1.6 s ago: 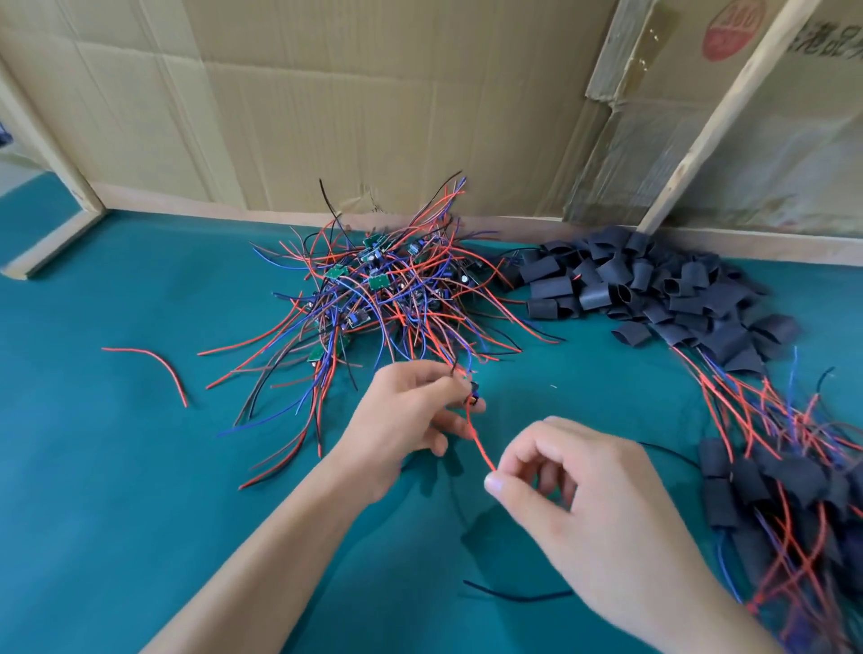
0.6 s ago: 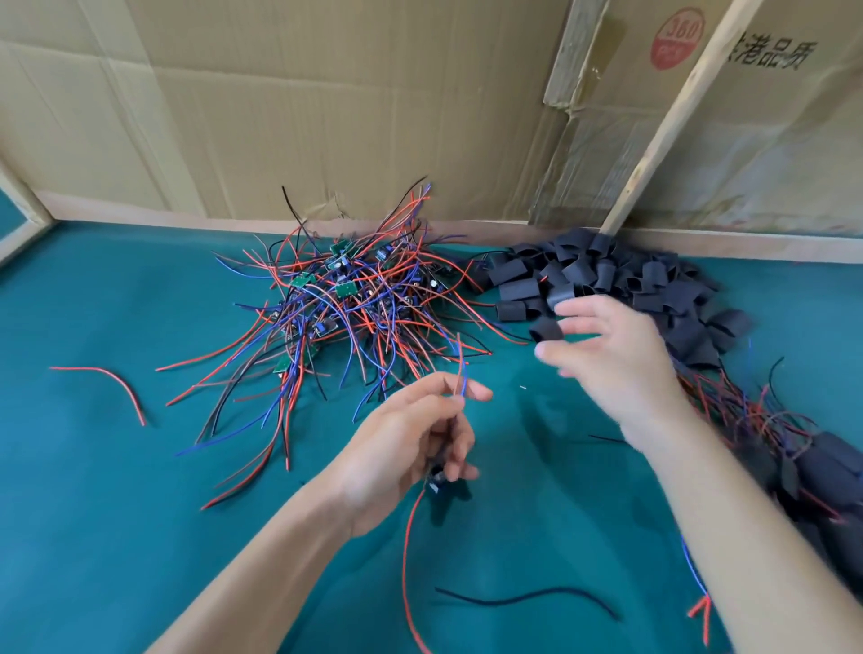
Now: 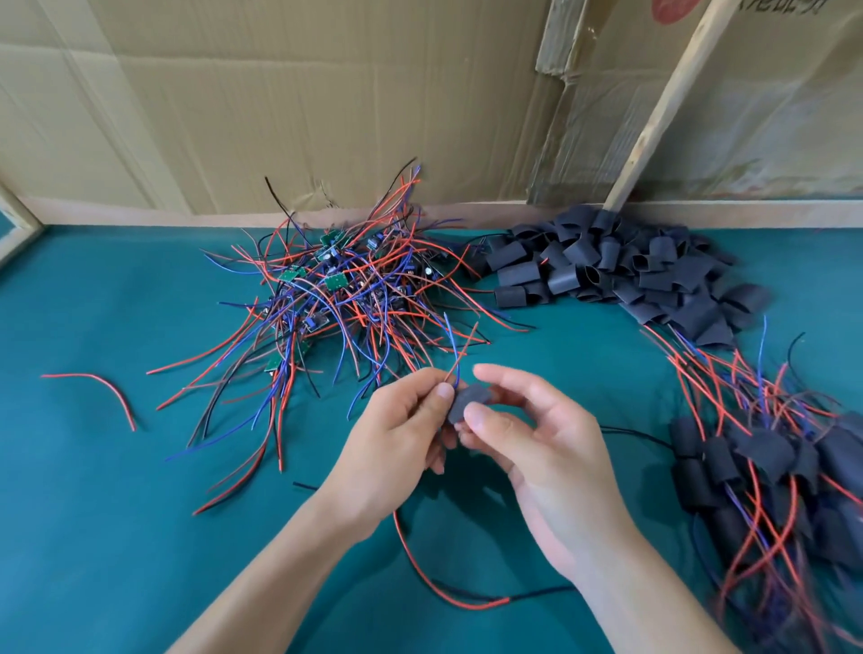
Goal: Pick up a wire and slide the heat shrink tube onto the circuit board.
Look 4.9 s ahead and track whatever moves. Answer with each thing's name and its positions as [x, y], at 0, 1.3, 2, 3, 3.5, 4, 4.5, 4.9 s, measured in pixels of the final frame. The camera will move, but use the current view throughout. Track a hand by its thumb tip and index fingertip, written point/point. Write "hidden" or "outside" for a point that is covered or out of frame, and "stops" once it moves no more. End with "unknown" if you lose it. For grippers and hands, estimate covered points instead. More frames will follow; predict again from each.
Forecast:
small circuit board with wires: [438, 434] [452, 426] [457, 427] [475, 423] [481, 418] [485, 415] [494, 417] [494, 415]
black heat shrink tube: [468, 402] [550, 371] [501, 400] [522, 395] [507, 403] [503, 406] [507, 405] [508, 396]
left hand: [445, 384]/[456, 424] [485, 403]/[454, 441] [486, 408]/[471, 453] [486, 440]/[488, 408] [473, 432]/[491, 415] [468, 424]/[485, 405] [483, 424]/[497, 406] [486, 423]/[489, 406]
right hand: [469, 419]/[473, 375] [561, 365]/[557, 370] [505, 407]/[507, 387] [510, 394]/[524, 383] [497, 402]/[517, 399] [500, 400]/[503, 403] [510, 398]/[493, 400] [512, 393]/[488, 403]

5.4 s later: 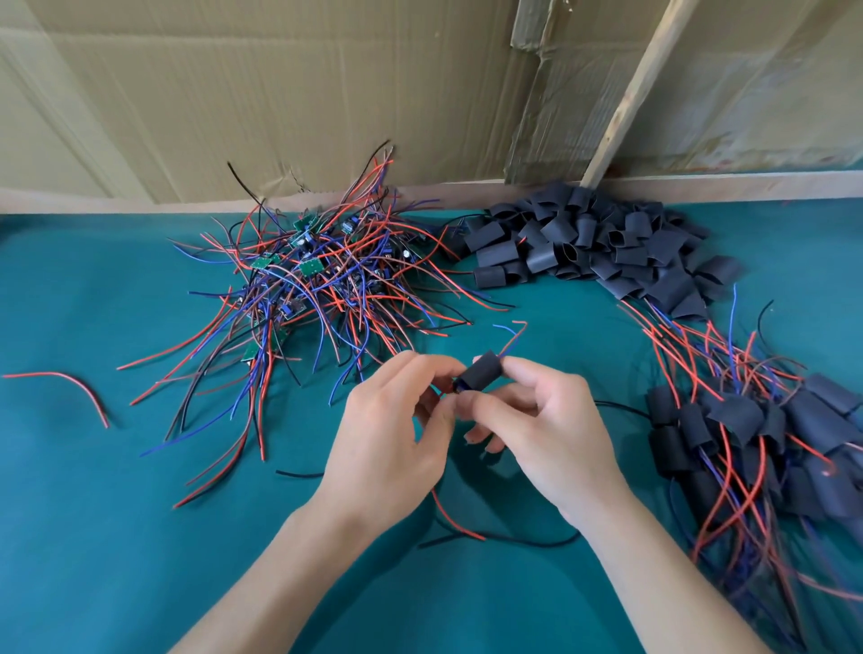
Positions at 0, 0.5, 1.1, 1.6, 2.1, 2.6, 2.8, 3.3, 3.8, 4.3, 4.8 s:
small circuit board with wires: [462, 384] [468, 389] [474, 389] [476, 383] [464, 376] [466, 378] [469, 385] [468, 388] [471, 389] [461, 404] [460, 403]
black heat shrink tube: [480, 372] [489, 378] [492, 375] [492, 375] [484, 369] [482, 370] [485, 373] [476, 377] [475, 380] [462, 386] [461, 391]
left hand: [448, 397]/[463, 376] [459, 405]/[472, 372] [472, 400]/[477, 383] [467, 393]/[469, 388] [453, 389]/[462, 386] [451, 387]/[459, 371] [454, 391]/[461, 385] [443, 394]/[473, 364] [461, 394]/[465, 387] [451, 400]/[467, 365] [456, 419]/[471, 377]
right hand: [461, 402]/[463, 398] [478, 398]/[468, 387] [479, 402]/[470, 388] [490, 378]/[478, 394] [474, 373]/[483, 397] [477, 389]/[472, 369] [480, 397]/[473, 374] [460, 404]/[465, 383] [453, 414]/[475, 371] [454, 425]/[460, 365] [453, 423]/[466, 372]

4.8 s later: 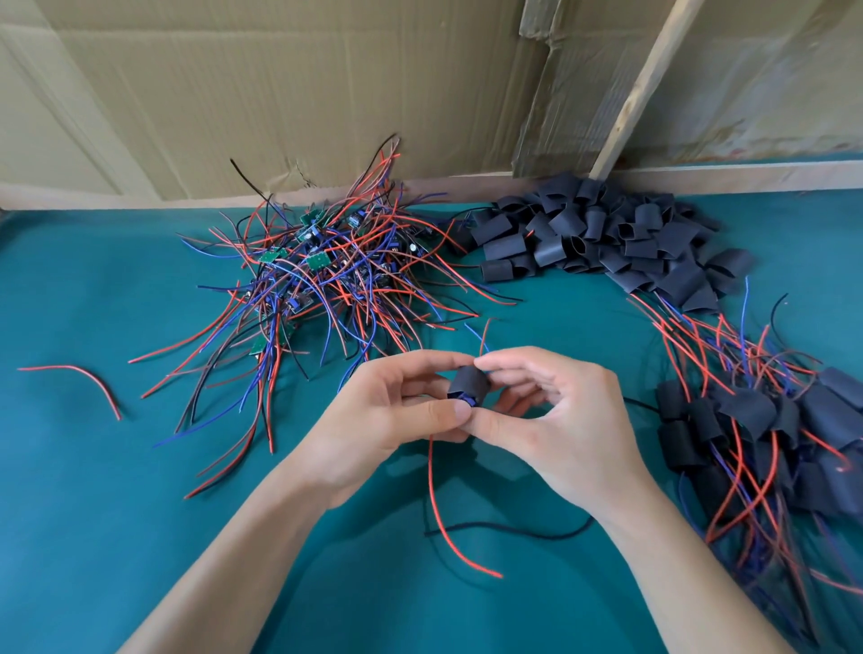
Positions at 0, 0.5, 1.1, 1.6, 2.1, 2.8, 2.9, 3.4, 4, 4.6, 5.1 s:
small circuit board with wires: [467, 396] [461, 402] [463, 385] [624, 359] hidden hidden hidden hidden hidden hidden hidden
black heat shrink tube: [468, 384] [461, 392] [463, 380] [625, 354] hidden hidden hidden hidden hidden hidden hidden
small circuit board with wires: hidden hidden hidden hidden hidden [398, 280] [399, 279] [458, 241] [441, 408] [431, 424] [427, 433]
black heat shrink tube: hidden hidden hidden hidden hidden hidden hidden hidden hidden [630, 229] [447, 398]
left hand: [463, 412]/[477, 370] [461, 420]/[469, 382] [464, 405]/[467, 354] [487, 385]/[485, 363] [379, 361]/[389, 332] [365, 353]/[362, 339] [369, 356]/[369, 344] [403, 343]/[423, 348] [441, 385]/[470, 389] [444, 405]/[475, 399] [441, 367]/[442, 376]
right hand: [460, 417]/[473, 366] [463, 432]/[467, 375] [484, 408]/[476, 354] [621, 343]/[619, 316] [613, 304]/[611, 285] [390, 298]/[388, 284] [388, 306]/[385, 282] [446, 272]/[477, 255] [496, 354]/[500, 356] [627, 223]/[618, 219] [460, 396]/[458, 396]

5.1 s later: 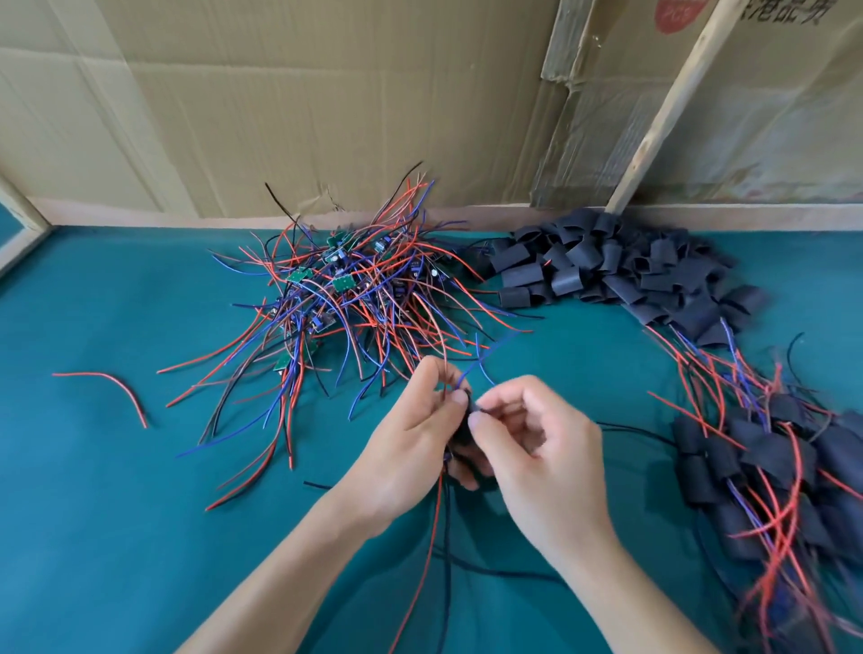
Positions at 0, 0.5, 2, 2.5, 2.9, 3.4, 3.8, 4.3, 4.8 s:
small circuit board with wires: [446, 456] [449, 455] [448, 470] [477, 466] [479, 464] [469, 451] [459, 435] [496, 408] [496, 411]
black heat shrink tube: [468, 422] [479, 413] [571, 360] [573, 356] [581, 354] [578, 375] [512, 414] [552, 384] [521, 393]
left hand: [462, 391]/[463, 400] [458, 389]/[464, 395] [471, 379]/[506, 422] [520, 431]/[531, 456] [526, 439]/[533, 459] [516, 438]/[507, 473] [489, 431]/[495, 410] [477, 432]/[490, 408] [489, 428]/[495, 409]
right hand: [481, 421]/[480, 421] [462, 442]/[499, 435] [582, 357]/[593, 357] [586, 355]/[597, 354] [598, 351]/[607, 352] [582, 364]/[606, 357] [520, 408]/[527, 386] [554, 380]/[563, 367] [529, 392]/[536, 357]

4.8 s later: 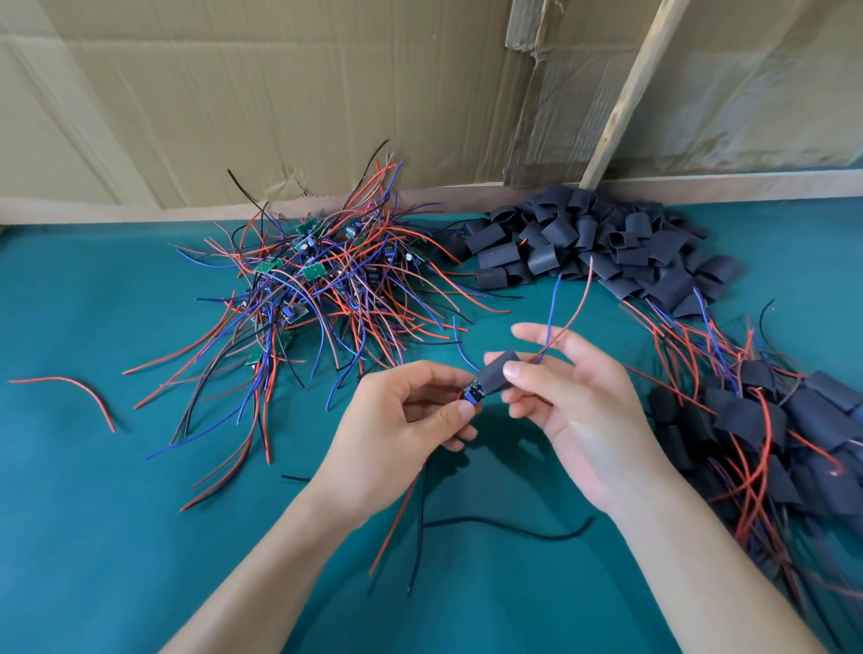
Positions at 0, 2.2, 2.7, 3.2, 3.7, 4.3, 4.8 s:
small circuit board with wires: hidden hidden hidden [395, 366] [416, 357] [424, 335] [529, 276]
left hand: [467, 410]/[472, 391] [371, 364]/[362, 347] [367, 362]/[368, 369] [395, 346]/[414, 344] [411, 364]/[419, 349] [425, 348]/[418, 340] [419, 348]/[444, 359]
right hand: [505, 372]/[512, 336] [505, 349]/[494, 327] [376, 296]/[384, 312] [406, 388]/[384, 373] [451, 522]/[408, 481] [435, 319]/[430, 319] [502, 247]/[485, 233]

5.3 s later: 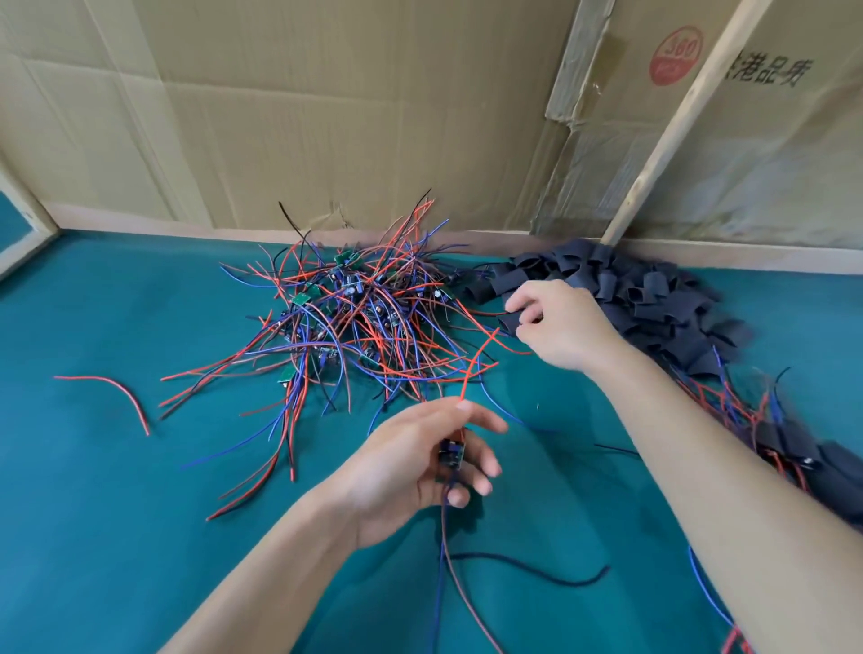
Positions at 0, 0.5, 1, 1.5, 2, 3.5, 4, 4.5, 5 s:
small circuit board with wires: [450, 453] [446, 456] [445, 467] [450, 469] [455, 485] [484, 433] hidden hidden hidden
black heat shrink tube: [512, 321] [520, 324] [473, 414] [584, 373] [562, 383] [500, 423] hidden hidden hidden
left hand: [471, 407]/[503, 432] [469, 409]/[503, 426] [468, 410]/[495, 438] [481, 421]/[523, 417] [490, 435]/[531, 444] [477, 431]/[460, 425] [472, 418]/[465, 427] [466, 438]/[464, 444] [445, 443]/[454, 458]
right hand: [527, 329]/[505, 315] [525, 327]/[504, 320] [460, 437]/[458, 399] [591, 376]/[591, 364] [568, 388]/[567, 373] [492, 422]/[499, 419] unknown

